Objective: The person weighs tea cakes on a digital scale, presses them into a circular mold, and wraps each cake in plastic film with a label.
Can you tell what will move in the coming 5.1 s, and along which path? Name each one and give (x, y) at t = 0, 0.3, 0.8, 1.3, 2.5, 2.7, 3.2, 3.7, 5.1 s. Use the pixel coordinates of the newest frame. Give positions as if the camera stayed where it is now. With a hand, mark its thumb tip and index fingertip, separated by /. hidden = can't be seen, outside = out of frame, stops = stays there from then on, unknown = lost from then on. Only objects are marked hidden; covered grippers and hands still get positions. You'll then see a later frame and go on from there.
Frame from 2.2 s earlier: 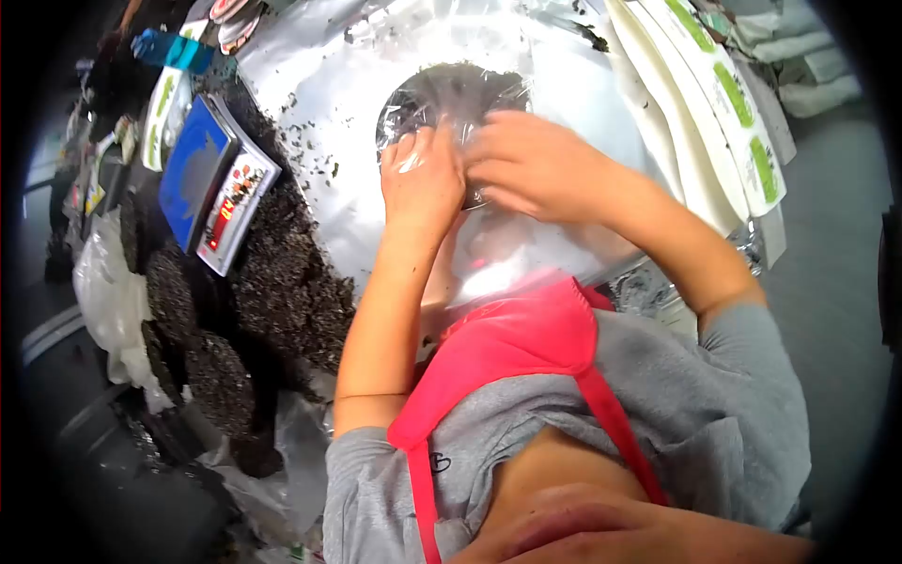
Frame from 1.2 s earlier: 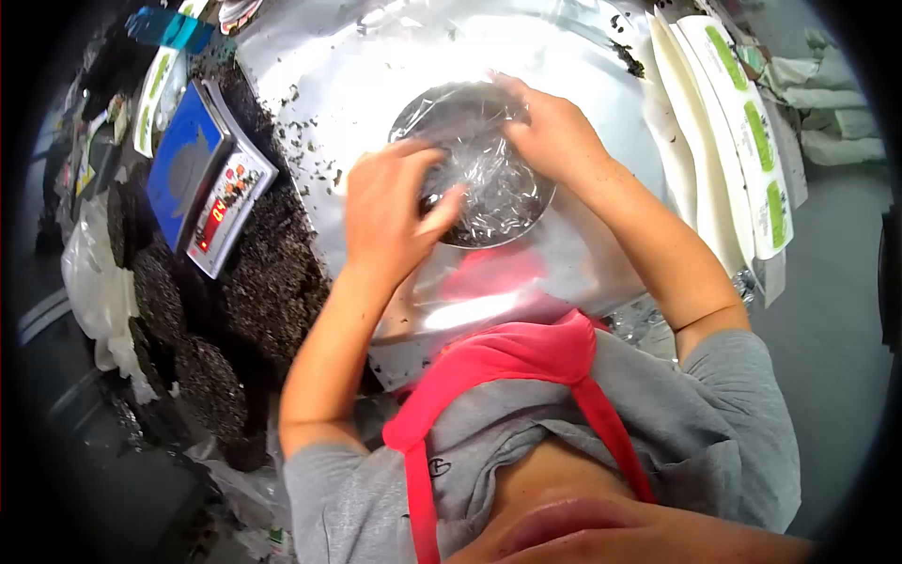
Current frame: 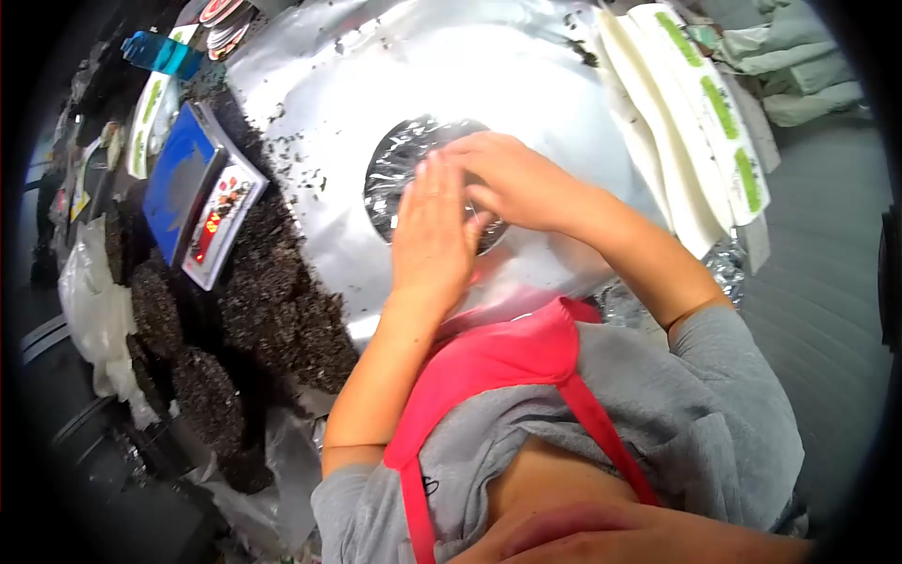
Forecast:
round metal ring mold: (438, 189) (438, 189) (438, 189) (438, 189) (454, 174) (450, 169) (607, 196) (563, 204) (439, 66)
tea cake in clear plastic wrap: (437, 188) (448, 174) (454, 172) (454, 172) (454, 172) (452, 173) (451, 161) hidden hidden
round white and green label: (746, 180) (746, 180) (749, 181) (749, 175) (435, 182) (441, 180) (455, 160) hidden hidden
clear plastic film sheet: hidden hidden hidden hidden hidden hidden hidden (469, 255) (461, 136)
left hand: (476, 214)/(448, 155) (470, 191)/(451, 144) (458, 191)/(462, 143) (469, 199)/(466, 150) (450, 205)/(357, 170) (379, 208)/(356, 188) (439, 160)/(383, 155) (523, 325)/(502, 282) (488, 260)/(497, 248)
right hand: (470, 180)/(457, 166) (475, 181)/(454, 151) (732, 202)/(732, 184) (728, 199)/(745, 181) (431, 216)/(399, 181) (427, 223)/(395, 177) (491, 188)/(479, 144) (585, 261)/(567, 224) (503, 301)/(483, 289)

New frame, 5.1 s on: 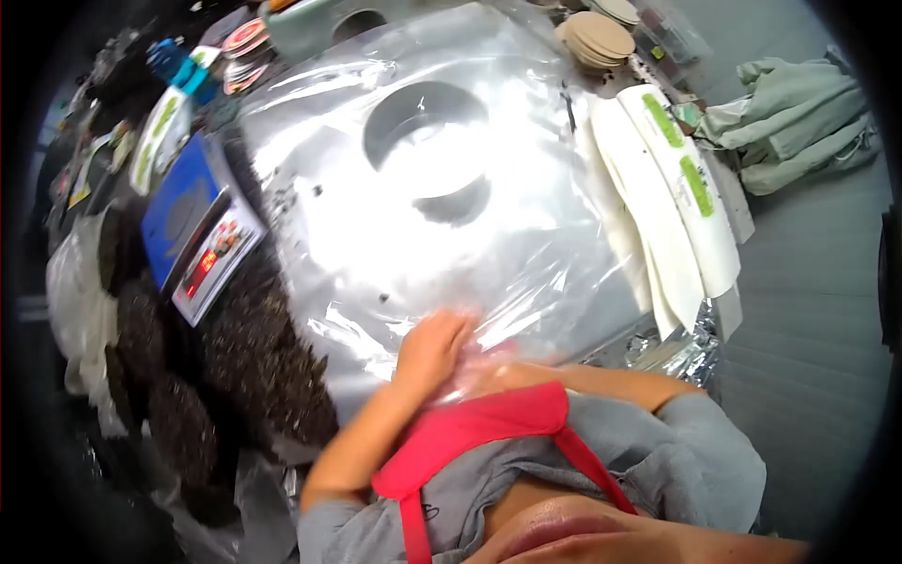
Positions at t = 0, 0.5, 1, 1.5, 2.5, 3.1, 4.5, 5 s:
clear plastic film sheet: (444, 211) (398, 212) stops
tan cardboard disc: (602, 35) (603, 36) (412, 157) stops
dark round tea cake: (183, 430) (183, 430) (171, 435) (178, 447) (157, 240) stops
left hand: (460, 332)/(469, 321) (418, 332)/(421, 316) (197, 431)/(157, 418) (211, 444)/(171, 438) (172, 348)/(142, 318) (176, 355)/(144, 337) (162, 367)/(142, 350) (162, 358)/(138, 347)
right hand: (472, 370)/(454, 358) (613, 52)/(616, 43) (438, 180)/(430, 172) (287, 411)/(276, 413) (325, 424)/(301, 431) (324, 418)/(301, 424) (243, 389)/(213, 377) (123, 292)/(93, 304)

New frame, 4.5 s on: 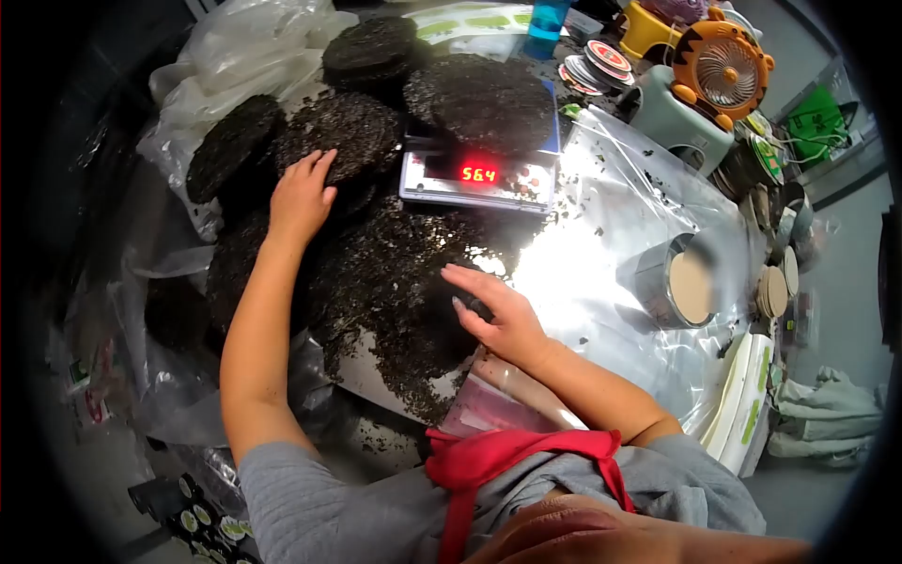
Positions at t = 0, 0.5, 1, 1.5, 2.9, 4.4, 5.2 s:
dark round tea cake: (479, 102) (479, 102) (479, 102) (479, 102) (479, 102) (534, 100) (705, 295)
left hand: (329, 188)/(331, 151) (354, 184)/(336, 145) (464, 373)/(462, 313) (449, 324)/(431, 284) (465, 37)/(430, 25) (483, 41)/(474, 45) (691, 262)/(700, 222)
right hand: (459, 314)/(445, 275) (510, 120)/(502, 81) (550, 243)/(536, 222) (475, 333)/(461, 293) (565, 100)/(564, 82) (581, 104)/(576, 95) (718, 285)/(728, 268)

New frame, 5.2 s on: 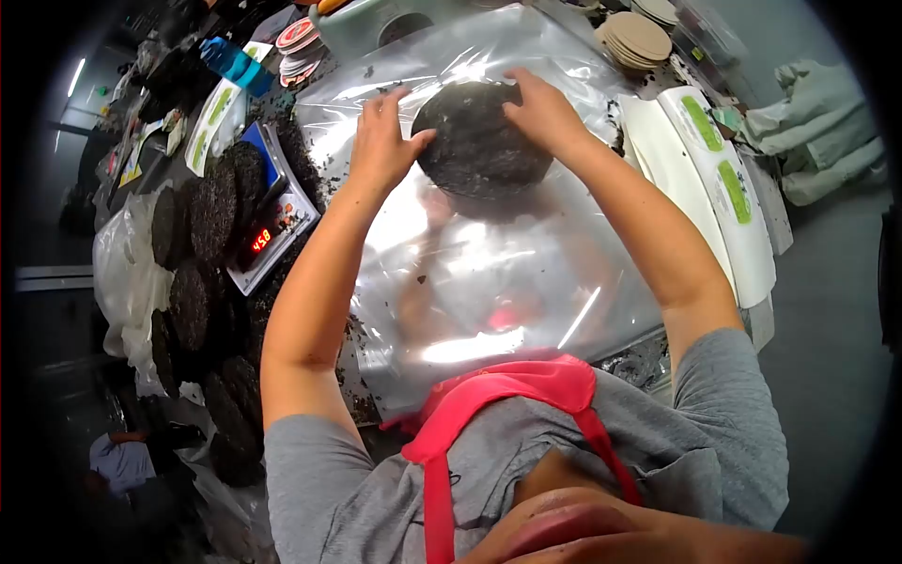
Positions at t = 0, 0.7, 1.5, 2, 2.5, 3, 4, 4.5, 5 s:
dark round tea cake: (482, 138) (475, 148) (453, 171) (453, 171) (453, 171) hidden hidden hidden hidden
dark round tea cake: (225, 200) (225, 200) (229, 195) (246, 184) (273, 262) (458, 157) (455, 162) (461, 158) (454, 158)
left hand: (431, 130)/(404, 90) (458, 175)/(453, 134) (243, 223)/(221, 203) (226, 219)/(210, 197) (229, 295)/(249, 265) (416, 174)/(412, 154) (427, 158)/(397, 153) (425, 135)/(391, 128) (472, 304)/(462, 270)
right hand: (501, 109)/(503, 80) (502, 174)/(493, 150) (264, 210)/(267, 186) (239, 159)/(264, 160) (273, 274)/(281, 206) (482, 124)/(479, 110) (428, 166)/(430, 131) (436, 186)/(438, 147) (434, 185)/(424, 151)

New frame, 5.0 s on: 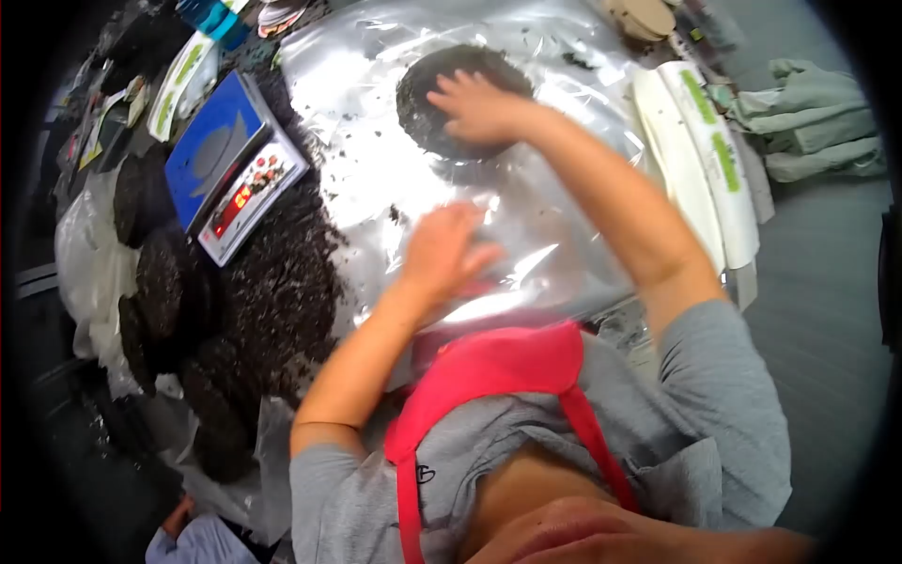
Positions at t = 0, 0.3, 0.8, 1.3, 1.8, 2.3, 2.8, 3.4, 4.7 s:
clear plastic film sheet: (465, 162) (465, 176) (450, 219) (483, 180) (483, 179) (487, 182) (489, 189) (494, 181) (481, 186)
dark round tea cake: (464, 102) (458, 102) (495, 191) (505, 210) (505, 210) (505, 210) (510, 203) (506, 206) (492, 224)
left hand: (491, 251)/(479, 215) (456, 208)/(464, 198) (445, 203)/(398, 170) (440, 189)/(441, 177) (436, 184)/(435, 172) (430, 188)/(413, 164) (487, 210)/(487, 167) (493, 204)/(489, 166) (486, 170)/(472, 114)
right hand: (443, 128)/(429, 94) (451, 131)/(427, 103) (478, 253)/(452, 211) (613, 288)/(605, 280) (625, 299)/(618, 292) (525, 296)/(544, 228) (495, 239)/(497, 232) (488, 229)/(492, 224) (506, 178)/(485, 137)

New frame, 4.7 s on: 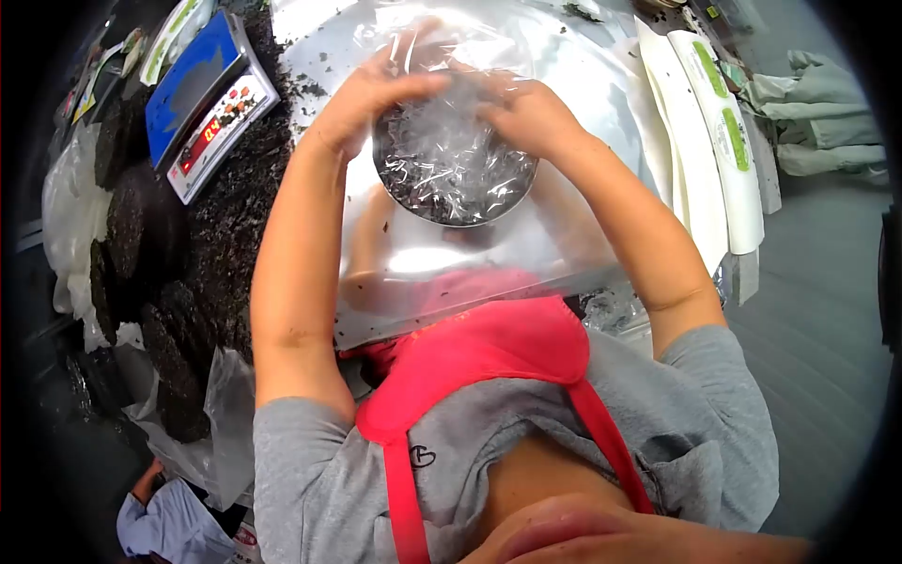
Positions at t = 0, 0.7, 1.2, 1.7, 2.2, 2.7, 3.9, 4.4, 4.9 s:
round metal ring mold: (455, 152) (455, 152) (455, 152) (455, 152) (455, 152) (455, 152) (604, 241) (634, 197) (629, 144)
round white and green label: (733, 140) (733, 140) (733, 140) (750, 148) (736, 137) (779, 139) (439, 140) hidden hidden
clear plastic film sheet: (454, 120) (456, 130) (455, 131) (451, 130) (451, 130) (451, 130) (442, 150) hidden hidden
dark round tea cake: (455, 152) (455, 135) (455, 136) (452, 132) (452, 132) (452, 132) (443, 153) hidden hidden
left hand: (446, 81)/(442, 33) (430, 143)/(431, 98) (484, 160)/(464, 105) (471, 170)/(471, 110) (460, 166)/(459, 110) (467, 167)/(466, 117) (382, 101)/(376, 82) (340, 448)/(325, 434) (520, 261)/(535, 244)
right hand: (478, 106)/(458, 61) (477, 145)/(474, 130) (506, 147)/(486, 110) (729, 130)/(730, 126) (717, 149)/(721, 137) (785, 166)/(777, 138) (459, 145)/(459, 125) (572, 254)/(579, 210) (612, 178)/(617, 155)

